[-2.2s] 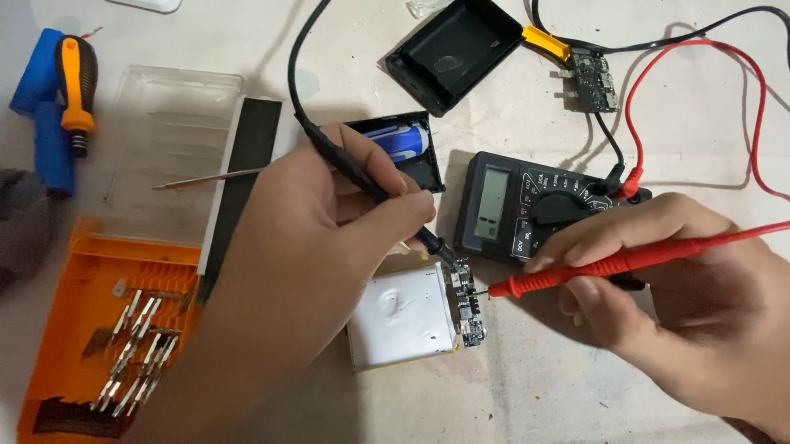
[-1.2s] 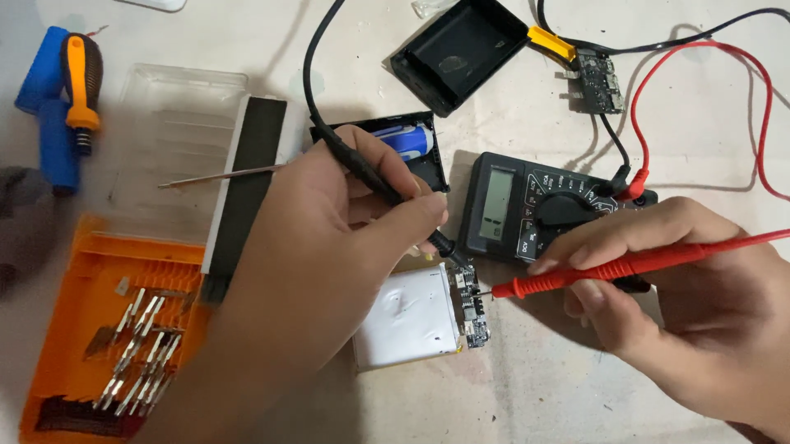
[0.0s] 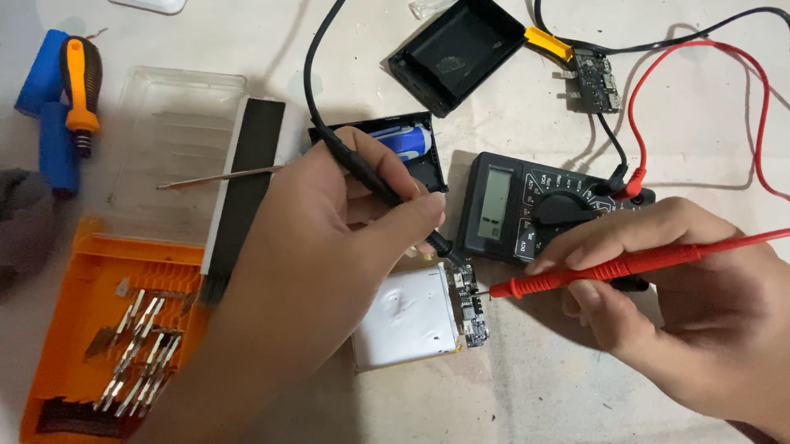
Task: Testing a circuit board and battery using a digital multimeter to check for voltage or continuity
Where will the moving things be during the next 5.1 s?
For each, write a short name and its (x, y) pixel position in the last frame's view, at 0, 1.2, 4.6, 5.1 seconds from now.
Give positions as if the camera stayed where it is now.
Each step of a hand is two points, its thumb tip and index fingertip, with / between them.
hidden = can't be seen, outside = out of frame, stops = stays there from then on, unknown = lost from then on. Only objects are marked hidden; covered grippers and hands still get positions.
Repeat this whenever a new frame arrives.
black multimeter probe: (388, 195) (387, 191) (275, 211) (344, 191)
left hand: (438, 200)/(410, 201) (437, 199)/(405, 200) outside (318, 168)/(247, 91)
right hand: (579, 286)/(580, 263) (578, 290)/(576, 262) (588, 283)/(590, 283) (597, 278)/(601, 290)

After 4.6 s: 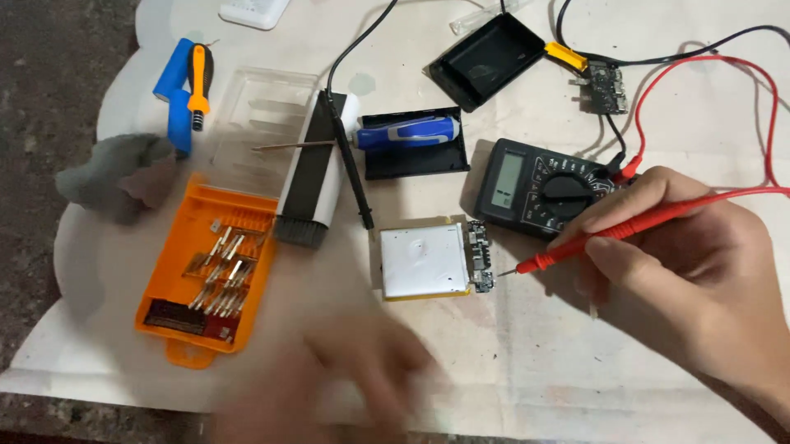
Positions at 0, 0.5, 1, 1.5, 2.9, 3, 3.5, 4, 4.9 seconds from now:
black multimeter probe: (351, 163) (398, 154) (441, 147) (425, 148) (434, 161) stops
left hand: (374, 428)/(351, 440) (374, 151)/(330, 88) (458, 141)/(447, 140) (439, 117)/(442, 126) (451, 133)/(452, 136) stops

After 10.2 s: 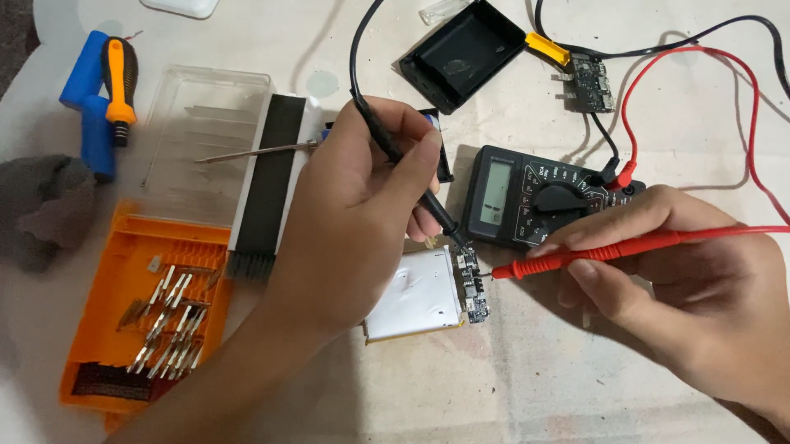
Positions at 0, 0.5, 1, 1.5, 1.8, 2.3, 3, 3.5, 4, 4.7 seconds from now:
red multimeter probe: (588, 257) (582, 268) (585, 277) stops
right hand: (578, 268)/(567, 256) (571, 287)/(568, 269) (567, 288)/(575, 271) (567, 287)/(566, 259) (570, 283)/(569, 258) (574, 284)/(567, 255) (569, 286)/(571, 262) stops

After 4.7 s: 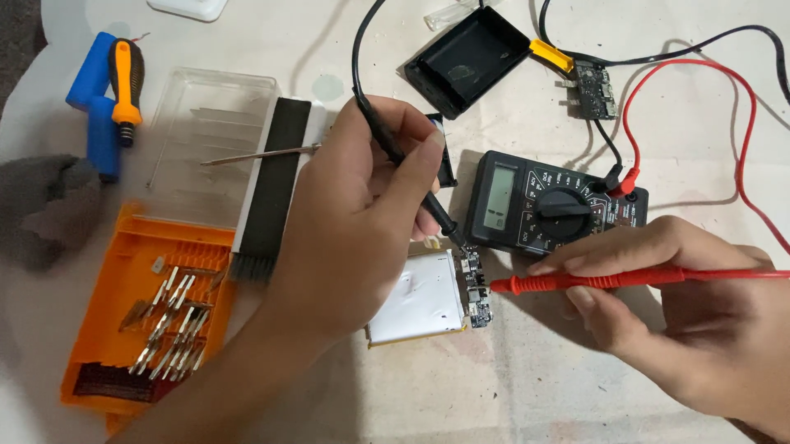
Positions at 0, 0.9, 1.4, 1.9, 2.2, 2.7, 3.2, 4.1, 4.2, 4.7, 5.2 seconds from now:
black multimeter probe: (410, 171) (418, 183) (424, 189) (448, 178) (461, 187) (460, 188) (445, 179) (452, 186) (452, 186) (428, 155) (431, 209)
red multimeter probe: (589, 281) (589, 283) (588, 282) (590, 282) (589, 282) (598, 270) (595, 262) (594, 264) (595, 263) stops
left hand: (435, 144)/(434, 144) (453, 162)/(454, 166) (456, 165)/(456, 169) (487, 178)/(461, 134) (488, 179)/(497, 186) (481, 171)/(479, 208) (464, 153)/(473, 189) (473, 160)/(477, 201) (476, 161)/(478, 200) (460, 155)/(439, 208) (459, 359)/(409, 277)
right hand: (573, 294)/(576, 274) (575, 300)/(576, 276) (576, 298)/(577, 273) (578, 298)/(574, 269) (577, 298)/(576, 269) (597, 279)/(590, 275) (594, 271)/(589, 264) (586, 268)/(581, 269) (588, 270)/(579, 270) (594, 267)/(590, 268) (607, 258)/(546, 282)

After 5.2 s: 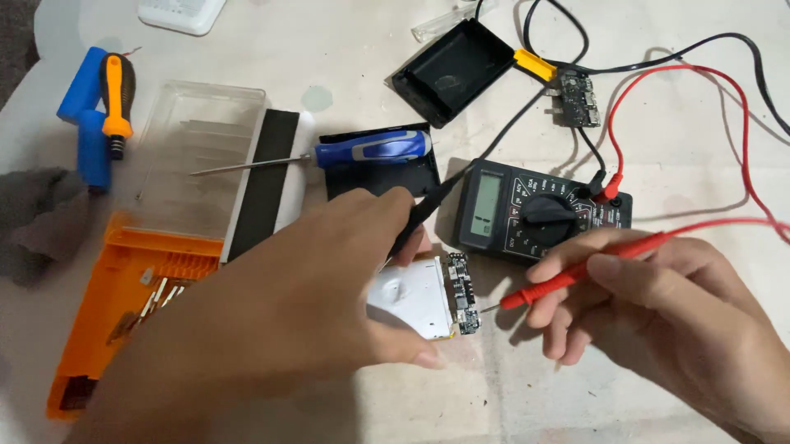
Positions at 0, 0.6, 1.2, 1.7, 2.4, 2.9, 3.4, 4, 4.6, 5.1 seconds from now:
black multimeter probe: (417, 217) (419, 192) (430, 199) (461, 242) (460, 241) (382, 170) (369, 178) (417, 195) (418, 171) (415, 165)
red multimeter probe: (585, 270) (680, 229) (687, 169) (675, 188) (693, 170) (673, 171) (632, 103) (615, 119) (607, 126) (613, 122)
silver battery with attached circuit board: (417, 298) (469, 291) (491, 284) (512, 313) (521, 284) stops
left hand: (447, 367)/(397, 285) (514, 343)/(432, 245) (523, 305)/(435, 251) (538, 322)/(456, 290) (538, 292)/(463, 281) (411, 148)/(441, 202) (368, 137)/(393, 184) (408, 142)/(464, 155) (403, 139)/(457, 136) (400, 134)/(451, 134)
right hand: (591, 263)/(533, 288) (651, 240)/(608, 213) (675, 163)/(619, 178) (626, 199)/(597, 187) (643, 182)/(610, 183) (620, 188)/(594, 180) (592, 156)/(561, 166) (567, 162)/(541, 200) (555, 172)/(539, 194) (554, 176)/(544, 196)

